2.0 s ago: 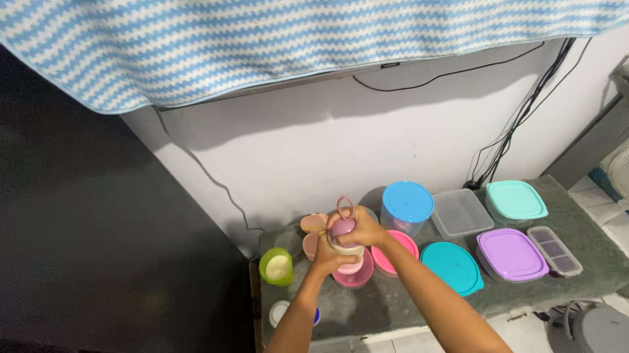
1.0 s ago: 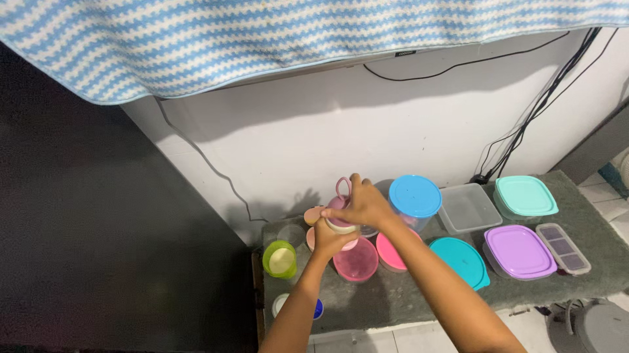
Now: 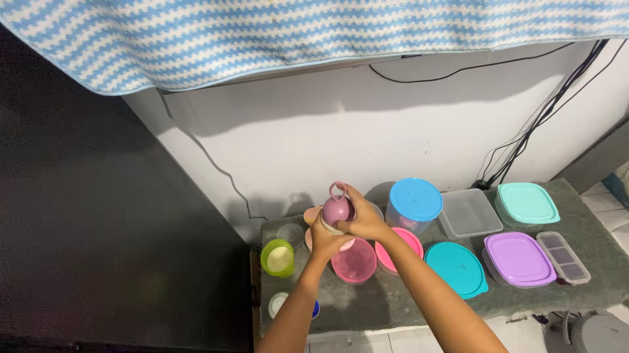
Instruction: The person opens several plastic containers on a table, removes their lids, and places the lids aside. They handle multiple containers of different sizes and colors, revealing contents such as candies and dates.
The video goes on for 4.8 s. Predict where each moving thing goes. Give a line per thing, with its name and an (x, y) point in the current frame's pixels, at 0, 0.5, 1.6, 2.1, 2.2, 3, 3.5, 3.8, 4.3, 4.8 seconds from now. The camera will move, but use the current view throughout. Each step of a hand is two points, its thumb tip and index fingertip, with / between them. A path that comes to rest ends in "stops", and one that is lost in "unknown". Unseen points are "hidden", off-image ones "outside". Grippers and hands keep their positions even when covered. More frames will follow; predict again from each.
mauve dome cap with loop: (337, 210) (333, 207) (330, 207) (330, 206) (327, 206) (328, 206) (353, 201) (360, 231) (353, 257) hidden
cream funnel top: (332, 227) hidden hidden hidden hidden hidden (321, 221) (319, 231) (324, 243) (332, 223)
small cream cup: hidden hidden hidden hidden hidden hidden (323, 235) (320, 243) (325, 255) hidden
small pink cup: (344, 243) hidden hidden hidden hidden hidden (328, 246) (327, 253) (330, 265) hidden
left hand: (357, 231)/(339, 209) (348, 217)/(337, 205) (341, 218)/(329, 207) (344, 220)/(328, 211) (344, 222)/(325, 207) (344, 222)/(327, 205) (340, 234)/(322, 209) (336, 243)/(321, 223) (339, 255)/(325, 234) (345, 231)/(332, 213)
right hand: (335, 226)/(339, 187) (328, 218)/(343, 194) (328, 218)/(351, 184) (320, 216)/(346, 196) (326, 217)/(340, 190) (318, 217)/(340, 187) (341, 207)/(360, 188) (350, 239)/(365, 225) (351, 269)/(362, 240) (320, 243)/(340, 202)

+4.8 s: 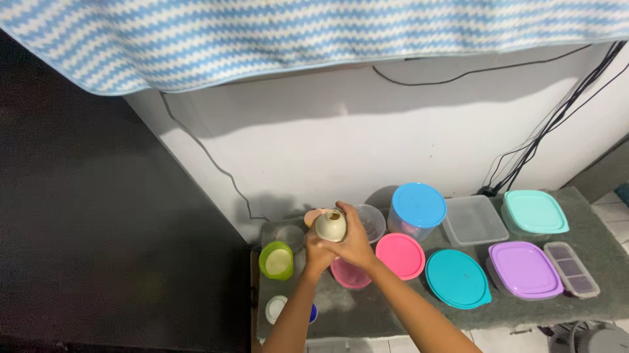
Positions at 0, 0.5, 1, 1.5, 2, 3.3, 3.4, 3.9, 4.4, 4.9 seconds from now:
cream funnel top: (331, 226) (327, 231) (331, 229) (332, 220) (331, 217) (344, 244) (345, 259) (342, 305) stops
small cream cup: hidden hidden hidden hidden (333, 235) (305, 262) (301, 268) (306, 279) (313, 269) (323, 250)
small pink cup: hidden hidden hidden hidden (337, 249) (312, 282) (309, 289) (315, 293) (316, 287) hidden
left hand: (345, 234)/(331, 215) (341, 236)/(324, 214) (344, 234)/(329, 216) (351, 232)/(334, 216) (346, 238)/(334, 213) (323, 278)/(312, 255) (321, 283)/(308, 262) (322, 295)/(304, 269) (326, 286)/(311, 261) (335, 272)/(322, 247)
right hand: (319, 246)/(340, 204) (313, 245)/(328, 213) (313, 242)/(325, 217) (321, 233)/(325, 214) (341, 221)/(350, 179) (339, 256)/(354, 227) (338, 270)/(355, 244) (335, 320)/(349, 293) (325, 291)/(344, 269) (308, 269)/(316, 238)

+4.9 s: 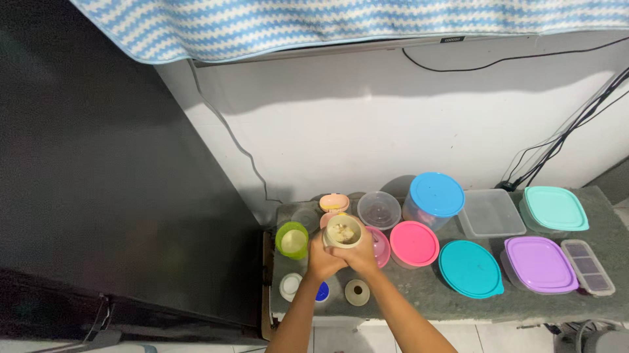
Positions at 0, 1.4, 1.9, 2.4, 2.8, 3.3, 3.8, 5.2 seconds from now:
mauve dome cap with loop: (378, 244) (378, 244) (378, 244) (378, 244) (378, 244) (378, 244) (371, 243) (331, 253)
small cream cup: (343, 232) (346, 232) (347, 245) (338, 254) (336, 272) (331, 282) stops
small pink cup: hidden (327, 245) (325, 261) (320, 259) (320, 262) stops
left hand: (354, 255)/(342, 230) (344, 259)/(326, 228) (334, 275)/(318, 250) (327, 272)/(312, 249) (323, 281)/(316, 263) (324, 297)/(314, 272) (331, 282)/(325, 262) (322, 268)/(307, 255)
right hand: (328, 249)/(337, 220) (358, 248)/(336, 211) (352, 259)/(347, 228) (347, 272)/(338, 238) (345, 290)/(334, 258) (338, 298)/(333, 265) (356, 261)/(368, 250) (334, 254)/(337, 249)

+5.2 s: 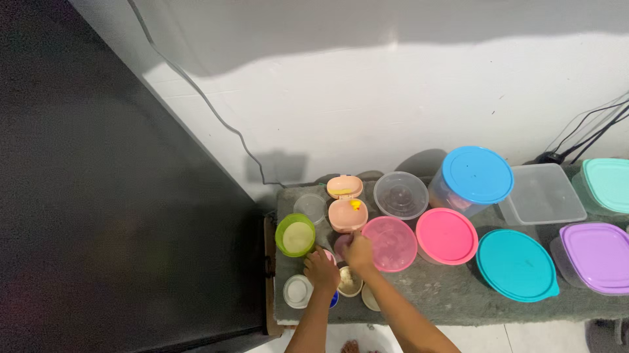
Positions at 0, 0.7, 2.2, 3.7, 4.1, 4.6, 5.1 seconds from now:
translucent pink round lid: (388, 243) (385, 242) (442, 216) (439, 202) (424, 249) (397, 267) (395, 267)
clear round tub of candies: (388, 247) (384, 246) (447, 234) (419, 252) (400, 244) (401, 246) (390, 248)
left hand: (334, 260)/(315, 245) (362, 249)/(356, 226) (443, 257)/(396, 194) (411, 271)/(366, 220) (397, 263)/(350, 225) (403, 265)/(363, 231) (391, 270)/(357, 237)
right hand: (347, 244)/(351, 237) (398, 245)/(412, 239) (432, 224)/(451, 194) (425, 214)/(432, 208) (430, 244)/(428, 255) (398, 263)/(391, 265) (389, 264)/(386, 267)

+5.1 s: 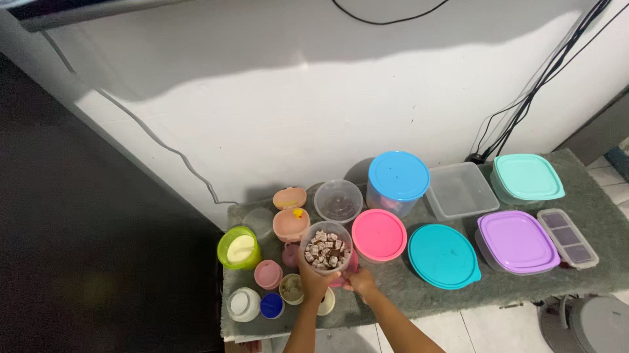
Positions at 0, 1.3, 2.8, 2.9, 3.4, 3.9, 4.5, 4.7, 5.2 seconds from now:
clear round lid: (338, 200) (344, 195) (367, 210) (373, 224) (379, 253) (409, 228) (431, 230) (421, 223) (420, 188)
clear round tub of dates: (338, 205) (343, 201) (364, 216) (369, 230) (371, 252) (399, 236) (410, 235) (408, 235) (395, 236)
left hand: (340, 274)/(306, 244) (333, 220)/(321, 209) (361, 252)/(321, 213) (368, 266)/(322, 219) (388, 282)/(343, 231) (400, 259)/(359, 209) (408, 259)/(369, 205) (408, 260)/(367, 206) (399, 263)/(354, 211)
right hand: (344, 269)/(342, 272) (359, 225)/(360, 209) (387, 214)/(389, 200) (391, 221)/(391, 207) (395, 241)/(391, 231) (398, 248)/(382, 222) (406, 245)/(396, 235) (406, 233)/(391, 223) (405, 192)/(397, 181)

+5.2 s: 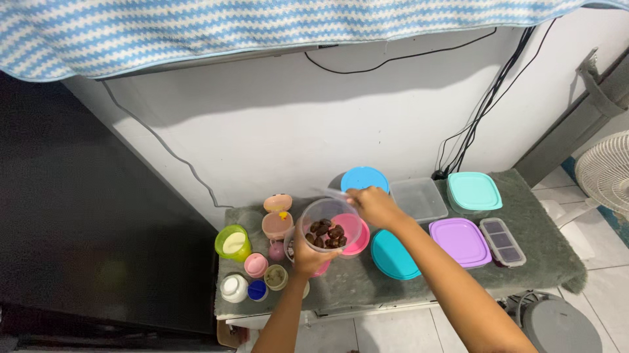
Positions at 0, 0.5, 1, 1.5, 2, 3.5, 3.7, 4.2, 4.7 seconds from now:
clear round lid: (335, 194) (345, 217) (353, 221) (373, 234) (348, 295) hidden hidden hidden hidden
clear round tub of dates: (328, 227) (322, 223) (327, 229) (343, 268) (345, 281) stops
round tub with bright pink lid: (349, 234) (349, 234) (349, 234) (349, 234) (349, 234) (349, 234) (348, 236) (343, 227) (349, 217)
left hand: (341, 252)/(312, 214) (335, 247)/(297, 211) (307, 234)/(311, 231) (320, 262)/(324, 264) (326, 275)/(329, 279) (333, 268)/(318, 260) (340, 252)/(331, 241) (334, 248)/(324, 239) (351, 251)/(317, 218)
right hand: (349, 201)/(345, 193) (348, 214)/(350, 222) (351, 223)/(354, 224) (385, 241)/(390, 219) (364, 283)/(362, 278) (358, 253)/(363, 254) (357, 244)/(363, 251) (355, 233)/(361, 238) (368, 221)/(363, 231)

